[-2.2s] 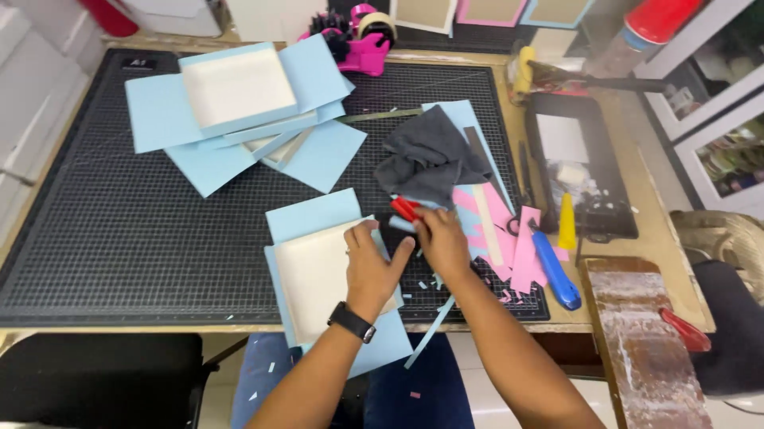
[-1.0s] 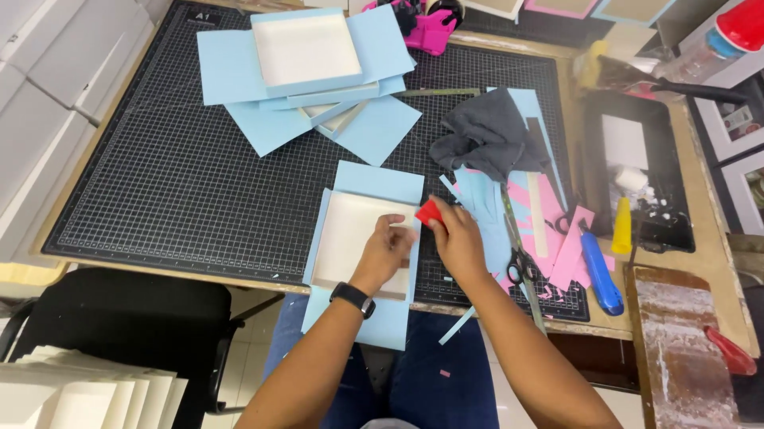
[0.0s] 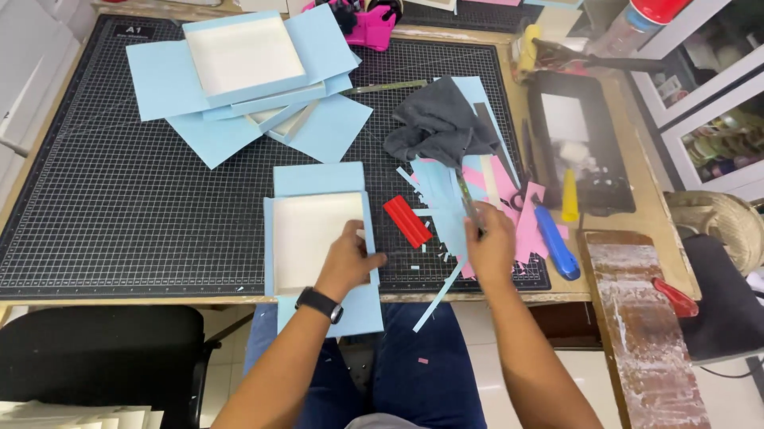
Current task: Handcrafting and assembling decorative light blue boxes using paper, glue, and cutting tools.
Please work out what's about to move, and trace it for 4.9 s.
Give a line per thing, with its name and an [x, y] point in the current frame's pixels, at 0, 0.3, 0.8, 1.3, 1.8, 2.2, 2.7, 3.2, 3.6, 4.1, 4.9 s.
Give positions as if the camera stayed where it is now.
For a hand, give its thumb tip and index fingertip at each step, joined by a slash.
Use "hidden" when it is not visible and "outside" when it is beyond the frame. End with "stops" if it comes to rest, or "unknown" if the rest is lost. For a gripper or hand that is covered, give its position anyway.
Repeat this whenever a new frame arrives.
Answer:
light blue paper-covered box tray: [320, 244] [311, 236] [311, 235] [311, 235] [310, 237] [312, 241] [307, 242] [277, 223] [289, 230] [287, 252] [289, 260]
white bone folder: [489, 181] [489, 181] [494, 184] [354, 207] [366, 196] [373, 257] [486, 203] [485, 210] stops
black-handled scissors: [475, 236] [475, 236] [475, 236] [475, 236] [475, 236] [475, 236] [475, 236] [478, 239] [494, 241] [373, 299] [370, 300]
left hand: [392, 265]/[370, 233] [369, 232]/[352, 218] [364, 222]/[353, 218] [364, 224]/[354, 219] [362, 223]/[352, 219] [358, 213]/[346, 211] [370, 229]/[356, 234] [302, 213]/[293, 218] [332, 227]/[332, 230] [327, 237]/[334, 232] [329, 246]/[334, 241]
right hand: [467, 221]/[474, 205] [491, 229]/[491, 224] [522, 207]/[527, 208] [376, 227]/[369, 223] [390, 224]/[384, 218] [402, 296]/[393, 276] [492, 231]/[503, 216] [477, 255]/[492, 250] [495, 257]/[512, 250] [365, 325]/[367, 333] [362, 321]/[368, 330]

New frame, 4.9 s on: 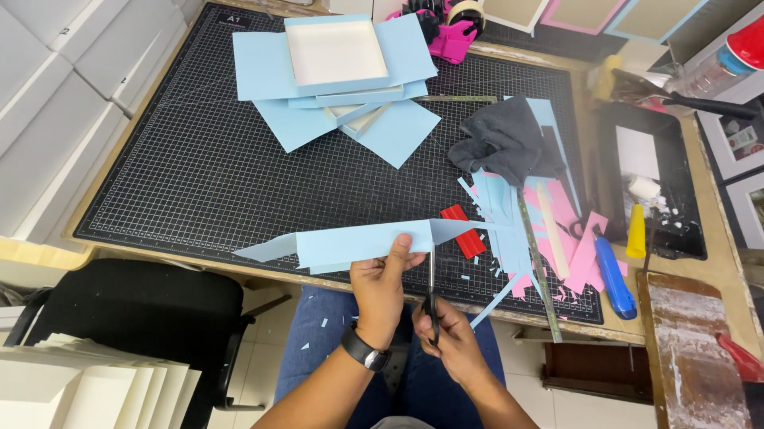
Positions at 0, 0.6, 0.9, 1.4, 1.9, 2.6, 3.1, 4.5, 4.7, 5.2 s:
light blue paper-covered box tray: [364, 245] [363, 246] [365, 241] [361, 243] [360, 242] [363, 234] [361, 229] [324, 221] [350, 238] [344, 237]
black-handled scissors: [431, 298] [449, 292] [472, 230] [477, 236] [461, 225] [446, 213] [443, 217] [502, 216] [468, 208] [461, 211]
left hand: [405, 239]/[408, 235] [404, 240]/[407, 236] [408, 233]/[408, 233] [404, 232]/[404, 232] [403, 232]/[400, 228] [404, 223]/[405, 225] [333, 232]/[342, 241] [362, 181]/[378, 196] [395, 239]/[402, 245] [403, 247]/[389, 230]
right hand: [421, 316]/[423, 327] [431, 310]/[435, 323] [447, 250]/[482, 235] [441, 249]/[471, 237] [427, 240]/[456, 229] [424, 214]/[464, 204] [423, 218]/[461, 206] [480, 220]/[506, 213] [455, 226]/[484, 215] [462, 229]/[478, 214]

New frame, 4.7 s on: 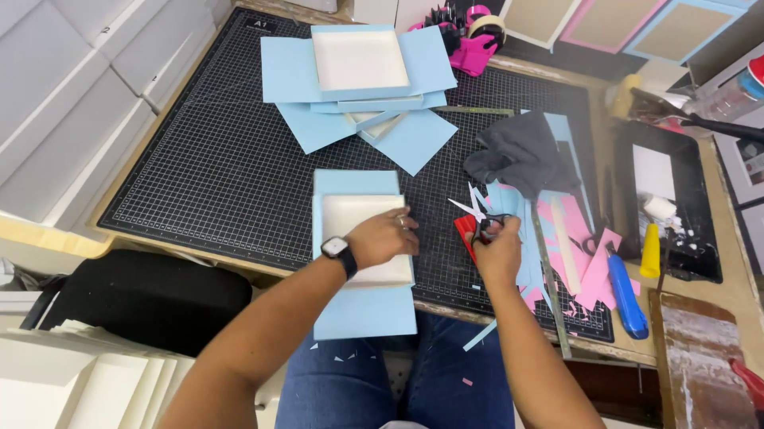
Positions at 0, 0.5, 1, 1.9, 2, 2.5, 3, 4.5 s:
red plastic squeegee: [467, 235] [467, 234] [417, 200] [460, 262] [505, 253] [540, 243] stops
white bone folder: [565, 245] [565, 245] [565, 245] [565, 245] [565, 245] [573, 216] [558, 249] [418, 187]
black-handled scissors: [482, 218] [476, 221] [419, 203] [472, 250] [523, 241] [580, 231] [589, 241] [446, 198]
left hand: [408, 245]/[415, 251] [415, 254]/[402, 236] [410, 254]/[403, 248] [414, 256]/[400, 245] [411, 268]/[399, 252] [423, 234]/[411, 229] [427, 242]/[410, 227] [417, 218]/[408, 222]
right hand: [467, 236]/[497, 226] [474, 239]/[492, 224] [423, 216]/[435, 195] [470, 260]/[482, 250] [503, 253]/[532, 239] [562, 246]/[591, 238] [562, 255]/[592, 245] [428, 206]/[434, 202]

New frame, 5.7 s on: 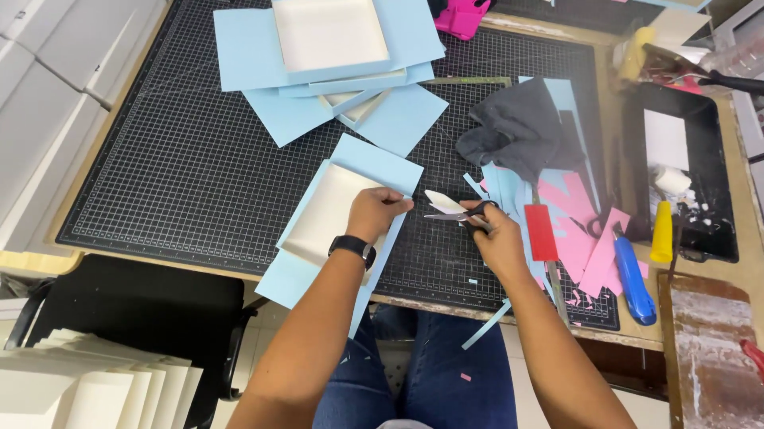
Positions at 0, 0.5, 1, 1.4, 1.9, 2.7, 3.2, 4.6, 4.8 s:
light blue paper-covered box tray: [343, 223] [342, 221] [342, 225] [341, 224] [342, 224] [341, 226] [334, 220] [341, 266] [342, 265]
white bone folder: [454, 209] [450, 219] [452, 207] [449, 220] [442, 230] [505, 244] [548, 243] [565, 258] [565, 258]
black-handled scissors: [463, 216] [442, 222] [443, 208] [454, 224] [438, 235] [499, 245] [531, 263] [407, 327] [409, 322]
left hand: [408, 203]/[401, 203] [400, 200]/[402, 202] [398, 206]/[400, 205] [391, 208]/[395, 214] [389, 235]/[389, 234] [384, 233]/[384, 235] [380, 208]/[348, 221] [388, 251]/[396, 284] [388, 249]/[398, 279]
right hand: [469, 226]/[459, 206] [454, 231]/[442, 213] [456, 221]/[448, 208] [464, 241]/[455, 220] [446, 245]/[439, 232] [501, 260]/[507, 248] [515, 287]/[535, 263] [411, 369]/[389, 366] [398, 354]/[398, 348]

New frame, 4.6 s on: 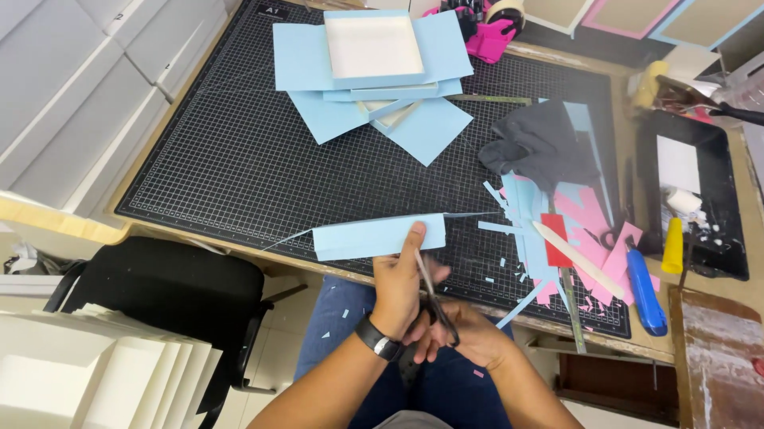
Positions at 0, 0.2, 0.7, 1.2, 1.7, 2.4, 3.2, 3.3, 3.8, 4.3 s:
light blue paper-covered box tray: [378, 237] [380, 237] [377, 236] [378, 242] [379, 243] [385, 234] [375, 213] [376, 210] [378, 199] [265, 134]
black-handled scissors: [432, 300] [432, 301] [464, 292] [455, 293] [454, 293] [505, 273] [446, 215] [446, 213] [550, 194] hidden
left hand: [420, 226]/[426, 256] [420, 226]/[428, 252] [422, 229]/[427, 227] [427, 234]/[427, 228] [430, 235]/[430, 229] [429, 227]/[430, 225] [324, 244]/[288, 236] [337, 235]/[304, 186] [370, 174]/[384, 161] [296, 110]/[315, 119]
right hand: [436, 334]/[412, 338] [420, 328]/[420, 326] [451, 317]/[462, 327] [453, 318]/[445, 331] [447, 319]/[447, 334] [478, 298]/[472, 278] [417, 245]/[422, 221] [418, 243]/[424, 225] [529, 203]/[539, 198] [596, 259]/[587, 249]

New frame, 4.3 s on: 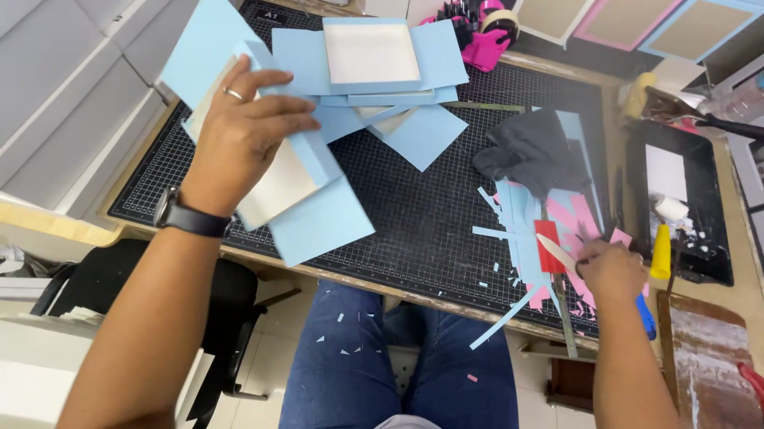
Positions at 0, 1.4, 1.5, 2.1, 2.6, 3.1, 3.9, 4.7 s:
light blue paper-covered box tray: [265, 137] [391, 237] [391, 238] [385, 237] [385, 237] [385, 237] [401, 244] [405, 251]
yellow-handled glue roller: [663, 236] [663, 236] [663, 236] [663, 236] [668, 227] [701, 197] [538, 239] [474, 224]
left hand: [298, 114]/[317, 123] [376, 239]/[375, 208] [369, 234]/[364, 202] [441, 256]/[441, 210] [472, 249]/[465, 204] [469, 243]/[465, 204] [439, 177]/[431, 150] [433, 142]/[433, 153]
right hand: [589, 265]/[580, 255] [426, 245]/[433, 213] [429, 249]/[440, 213] [636, 229]/[632, 226] [655, 233]/[676, 244] [706, 207]/[705, 198] [556, 267]/[548, 240] [484, 242]/[478, 222]

